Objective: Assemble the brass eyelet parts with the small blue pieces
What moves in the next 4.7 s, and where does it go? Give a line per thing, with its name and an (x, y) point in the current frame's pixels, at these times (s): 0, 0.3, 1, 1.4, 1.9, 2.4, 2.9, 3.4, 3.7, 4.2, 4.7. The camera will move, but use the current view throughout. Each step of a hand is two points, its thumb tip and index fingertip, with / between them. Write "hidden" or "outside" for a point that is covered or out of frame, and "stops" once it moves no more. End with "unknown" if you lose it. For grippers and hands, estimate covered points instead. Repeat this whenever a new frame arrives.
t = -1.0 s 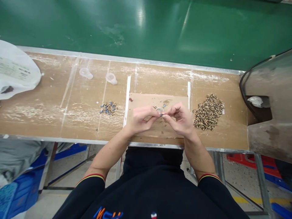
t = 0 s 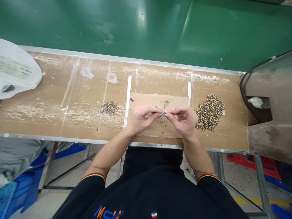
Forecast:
small blue piece: (162, 113) (162, 114) (163, 113) (162, 113) (162, 115) (162, 113) (161, 112) (162, 114) (162, 115) (130, 108) hidden
small brass eyelet: (165, 114) (165, 114) (165, 113) (164, 113) (164, 114) (164, 113) (162, 114) (164, 114) (165, 115) (133, 109) hidden
left hand: (162, 115)/(163, 113) (162, 115)/(162, 114) (162, 115)/(163, 112) (161, 115)/(161, 115) (161, 115)/(160, 117) (163, 115)/(164, 115) (161, 112)/(160, 117) (163, 116)/(163, 115) (163, 116)/(163, 117) (129, 109)/(132, 108) (128, 120)/(132, 117)
right hand: (164, 115)/(171, 113) (163, 115)/(165, 114) (165, 113)/(160, 111) (163, 114)/(162, 116) (162, 115)/(160, 117) (165, 113)/(163, 116) (164, 113)/(162, 112) (163, 115)/(162, 114) (163, 116)/(162, 116) (176, 112)/(175, 103) (173, 108)/(171, 108)

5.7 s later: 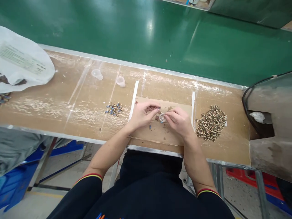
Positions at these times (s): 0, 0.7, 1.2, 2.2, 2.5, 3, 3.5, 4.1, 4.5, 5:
small blue piece: (159, 108) (156, 105) (159, 108) (165, 116) (165, 116) (153, 104) (147, 99) (153, 104) (160, 110) (166, 116)
thin wooden stick: hidden (169, 122) (171, 116) (175, 117) (175, 117) (172, 122) stops
left hand: (160, 110)/(160, 109) (156, 106)/(158, 105) (159, 110)/(161, 108) (167, 118)/(164, 118) (167, 118)/(164, 118) (155, 106)/(151, 105) (147, 100)/(147, 101) (154, 105)/(153, 105) (161, 112)/(158, 110) (167, 118)/(165, 117)
right hand: (164, 115)/(163, 116) (164, 117)/(164, 121) (174, 114)/(176, 118) (179, 115)/(179, 119) (178, 115)/(178, 119) (171, 119)/(172, 120) (211, 109)/(211, 104) (210, 112)/(210, 111) (212, 112)/(215, 108) (178, 116)/(177, 114)

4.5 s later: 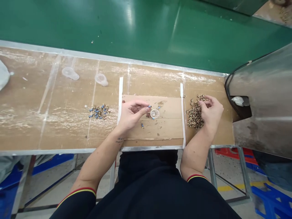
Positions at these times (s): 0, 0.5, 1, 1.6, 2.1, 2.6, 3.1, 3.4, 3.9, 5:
small blue piece: (150, 106) (157, 113) (157, 114) (158, 114) (159, 114) (159, 114) (159, 115) stops
small brass eyelet: hidden (168, 109) (166, 112) (164, 114) (163, 114) (162, 114) (161, 115) stops
left hand: (151, 109)/(148, 106) (158, 115)/(156, 114) (159, 116)/(157, 114) (159, 117)/(156, 114) (159, 117)/(157, 114) (160, 116)/(158, 115) (159, 117)/(158, 118) (160, 120)/(156, 121) (159, 120)/(157, 121) (159, 118)/(160, 118)
right hand: (200, 102)/(202, 97) (169, 111)/(167, 109) (166, 114)/(165, 112) (162, 114)/(160, 113) (164, 115)/(161, 118) (164, 116)/(162, 121) (162, 118)/(158, 120) (160, 119)/(156, 121) (160, 118)/(155, 121) (161, 117)/(158, 116)

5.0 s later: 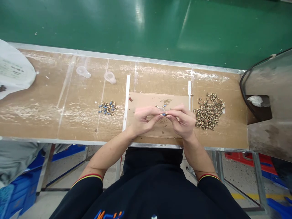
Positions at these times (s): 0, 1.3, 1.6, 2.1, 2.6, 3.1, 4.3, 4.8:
small blue piece: hidden (147, 124) (149, 117) (153, 98) (153, 92) (150, 99) (163, 108) (163, 109)
thin wooden stick: (170, 118) (170, 118) (170, 118) hidden hidden hidden (175, 108) (174, 109)
left hand: (164, 116)/(165, 116) (133, 121)/(135, 119) (146, 122)/(149, 123) (154, 98)/(153, 99) (155, 92)/(152, 87) (152, 98)/(153, 98) (164, 110)/(163, 107) (164, 111)/(163, 108)
right hand: (166, 114)/(163, 113) (172, 109)/(174, 114) (172, 109)/(169, 106) (162, 114)/(162, 115) (158, 110)/(158, 111) (159, 110)/(159, 113) (183, 107)/(180, 109) (178, 108)/(176, 110)

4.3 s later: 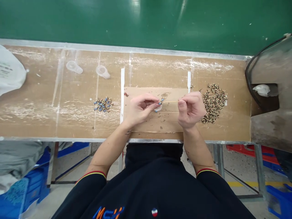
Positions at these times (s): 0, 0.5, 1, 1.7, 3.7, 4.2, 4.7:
small blue piece: (160, 103) (159, 103) (159, 103) (152, 102) (160, 107) stops
thin wooden stick: (172, 102) (171, 103) (171, 103) (172, 111) hidden hidden hidden
left hand: (161, 105)/(159, 102) (160, 105)/(159, 102) (161, 105)/(159, 103) (153, 104)/(147, 100) (163, 107)/(158, 105) stops
right hand: (180, 101)/(177, 103) (175, 102)/(173, 104) (177, 102)/(175, 103) (203, 88)/(197, 87) (169, 100)/(170, 97) (169, 107)/(168, 106) (164, 107)/(164, 107)

